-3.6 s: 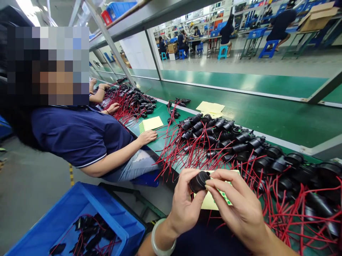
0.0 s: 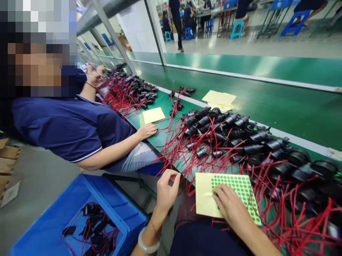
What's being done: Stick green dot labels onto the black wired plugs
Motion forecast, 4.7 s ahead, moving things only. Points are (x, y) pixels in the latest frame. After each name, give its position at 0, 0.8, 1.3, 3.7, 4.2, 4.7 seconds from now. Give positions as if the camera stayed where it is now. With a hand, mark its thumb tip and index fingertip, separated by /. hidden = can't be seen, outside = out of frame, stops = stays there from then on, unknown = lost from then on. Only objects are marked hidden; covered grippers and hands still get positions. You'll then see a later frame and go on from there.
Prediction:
black plug with red wires: (173, 112) (173, 112) (173, 112) (165, 106) (181, 159) (199, 196)
left hand: (180, 176)/(180, 179) (208, 212)/(207, 196) (210, 216)/(210, 197) (168, 101)/(168, 104) (190, 166)/(190, 152) (206, 212)/(212, 201)

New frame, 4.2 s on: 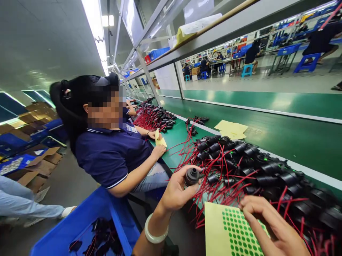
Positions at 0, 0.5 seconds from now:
black plug with red wires: (192, 176) (205, 219)
left hand: (199, 184)/(200, 171) (212, 228)/(217, 217)
right hand: (245, 215)/(245, 217) (223, 226)/(216, 225)

